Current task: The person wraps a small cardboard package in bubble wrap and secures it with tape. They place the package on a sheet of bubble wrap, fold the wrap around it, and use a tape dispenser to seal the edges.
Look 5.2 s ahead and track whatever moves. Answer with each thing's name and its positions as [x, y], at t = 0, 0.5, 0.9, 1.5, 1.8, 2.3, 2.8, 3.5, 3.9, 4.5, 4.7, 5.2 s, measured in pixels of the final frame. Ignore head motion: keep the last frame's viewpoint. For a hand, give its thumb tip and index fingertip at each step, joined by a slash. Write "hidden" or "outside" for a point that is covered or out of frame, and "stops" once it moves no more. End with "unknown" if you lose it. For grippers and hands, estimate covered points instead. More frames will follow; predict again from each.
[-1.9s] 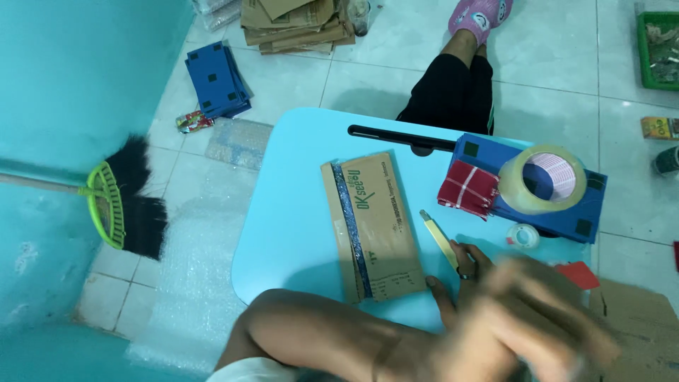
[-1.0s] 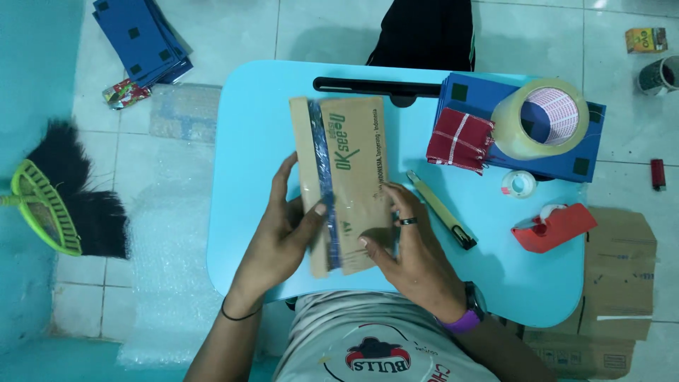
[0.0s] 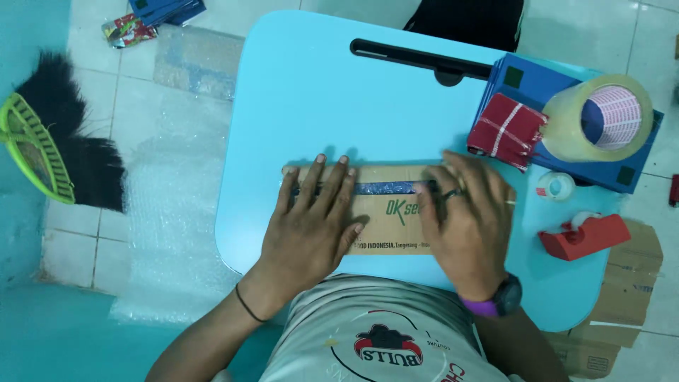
flat brown cardboard package: [373, 209] [374, 208] [390, 206] [377, 208] stops
clear bubble wrap sheet: [175, 218] [175, 218] [175, 218] [175, 218] [137, 207] [73, 233] [18, 269] [53, 218] [62, 158] [159, 1] outside outside
left hand: [363, 225]/[354, 172] [362, 221]/[334, 166] [336, 217]/[317, 160] [159, 201]/[128, 190] [137, 202]/[106, 202] [115, 225]/[114, 223] [76, 263]/[62, 241] [88, 237]/[124, 236] [94, 218]/[98, 214] outside outside outside
right hand: [417, 189]/[428, 172] [388, 226]/[407, 168] [384, 226]/[408, 168] [397, 222]/[421, 174] [198, 176]/[203, 150] [117, 186]/[115, 137] [60, 198]/[105, 200] [49, 116]/[62, 121] unknown

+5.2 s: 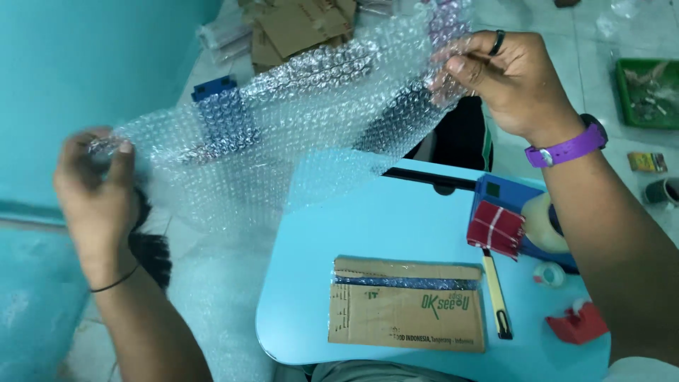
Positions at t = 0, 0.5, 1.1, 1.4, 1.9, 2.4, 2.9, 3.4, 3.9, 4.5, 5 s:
clear bubble wrap sheet: [292, 127] [329, 152] [391, 179] [388, 183] [407, 170] [443, 181] [447, 203] [439, 222] [420, 228] [391, 205] [401, 194]
left hand: [128, 143]/[101, 133] [440, 86]/[440, 74] [462, 75]/[460, 79] [390, 77]/[393, 65] [315, 132]/[289, 132] [299, 182]/[272, 174] [310, 170]/[287, 159] [294, 165]/[276, 160] [277, 151]/[251, 152] [321, 225]/[296, 195] [358, 262]/[359, 262]
right hand: [447, 67]/[437, 59] [448, 123]/[427, 118] [487, 136]/[472, 144] [501, 118]/[498, 124] [527, 92]/[536, 90] [563, 160]/[600, 118] [580, 210]/[617, 179] [576, 256]/[613, 227] [552, 275]/[590, 242] [464, 301]/[458, 256] [446, 310]/[437, 250]

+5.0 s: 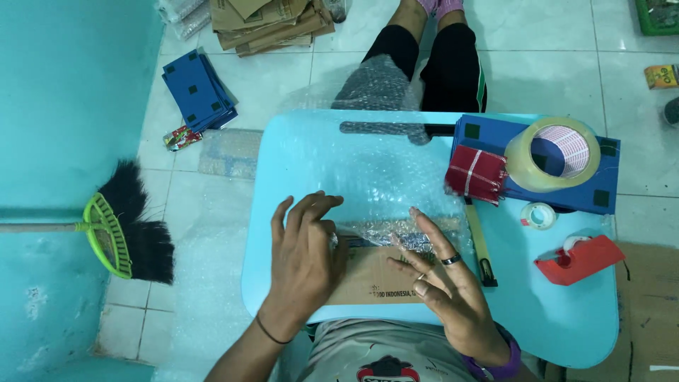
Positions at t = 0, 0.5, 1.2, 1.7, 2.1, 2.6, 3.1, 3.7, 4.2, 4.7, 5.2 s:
flat brown cardboard package: [384, 263] [384, 263] [385, 260] [398, 319] [460, 258] [373, 229] [377, 215] [378, 218] [370, 208] stops
clear bubble wrap sheet: [377, 159] [369, 154] [356, 164] [357, 164] [354, 171] [352, 156] [352, 156] [361, 159] [361, 152] [358, 159] [359, 162]
left hand: [335, 233]/[332, 232] [315, 260]/[319, 243] [306, 225]/[298, 230] [305, 238]/[308, 232] [314, 293]/[325, 280] [232, 262]/[214, 277] [269, 236]/[250, 234] [324, 271]/[295, 233] [322, 275]/[290, 234] [317, 290]/[279, 248] [268, 244]/[258, 236]
right hand: [421, 278]/[419, 216] [417, 265]/[420, 221] [386, 324]/[380, 265] [435, 354]/[401, 317] [472, 323]/[453, 277] [384, 258]/[363, 239] [390, 239]/[362, 224] [397, 246]/[366, 228] [390, 240]/[364, 220] [378, 244]/[355, 224] [379, 246]/[352, 228]

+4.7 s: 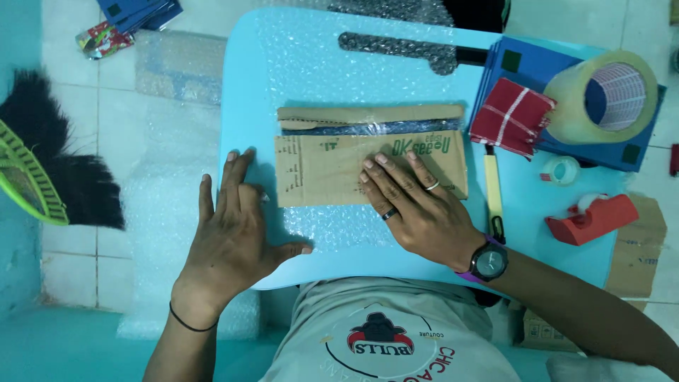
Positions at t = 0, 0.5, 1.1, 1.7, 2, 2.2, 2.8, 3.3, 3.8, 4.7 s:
left hand: [312, 254]/[262, 206] [254, 210]/[237, 195] [399, 295]/[403, 223] [373, 256]/[369, 234] [359, 242]/[343, 181] [338, 199]/[329, 116] [318, 175]/[307, 119] [377, 219]/[398, 124] [382, 216]/[402, 118] [352, 274]/[349, 240]
right hand: [386, 202]/[362, 179] [386, 204]/[356, 183] [394, 303]/[392, 272] [507, 235]/[510, 219] [471, 229]/[489, 196] [431, 240]/[433, 214] [407, 270]/[408, 233] [414, 264]/[408, 234] [417, 266]/[410, 234] [423, 250]/[416, 238]

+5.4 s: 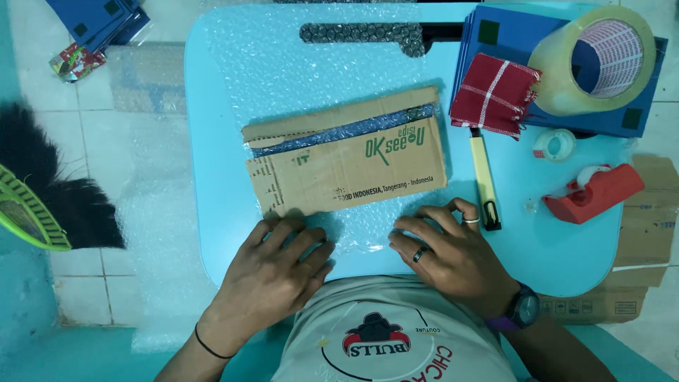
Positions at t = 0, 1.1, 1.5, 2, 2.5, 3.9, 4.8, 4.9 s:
flat brown cardboard package: [345, 153] [345, 153] [342, 155] [342, 152] [349, 151] [358, 204] stops
clear bubble wrap sheet: [324, 90] [326, 77] [326, 71] [327, 67] [334, 67] [327, 110] [325, 106] [322, 107]
left hand: [327, 269]/[327, 248] [276, 196]/[272, 173] [363, 228]/[358, 180] [382, 225]/[357, 165] [346, 126]/[323, 108] [365, 218]/[335, 169] [362, 209]/[334, 171] [363, 205]/[334, 172]
right hand: [396, 252]/[393, 237] [379, 228]/[369, 203] [379, 222]/[370, 190] [381, 221]/[369, 189] [388, 217]/[371, 193] [386, 252]/[378, 216] [371, 257]/[376, 217] [370, 256]/[376, 216]

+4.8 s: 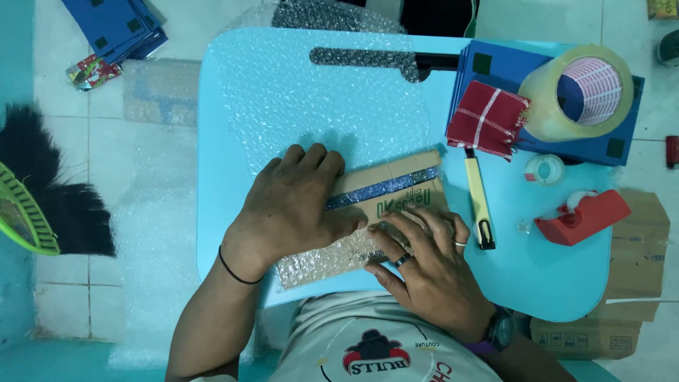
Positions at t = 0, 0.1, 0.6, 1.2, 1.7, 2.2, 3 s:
flat brown cardboard package: [356, 218] [355, 217] [359, 217] [361, 216] [362, 218] [372, 230] [357, 241]
clear bubble wrap sheet: [329, 122] [326, 122] [330, 125] [323, 119] [323, 109] [349, 123] [311, 143]
red tape dispenser: [582, 218] [582, 218] [582, 218] [580, 213] [595, 223] [491, 229] [373, 153]
left hand: [359, 221]/[334, 183] [360, 216]/[334, 184] [362, 226]/[334, 182] [369, 233]/[361, 168] [368, 230]/[359, 167] [382, 231]/[381, 144] [361, 130]/[383, 99]
right hand: [366, 268]/[372, 229] [365, 267]/[372, 228] [469, 226]/[467, 211] [574, 241]/[626, 199] [546, 250]/[635, 188] [517, 250]/[542, 181] [404, 194]/[390, 168]

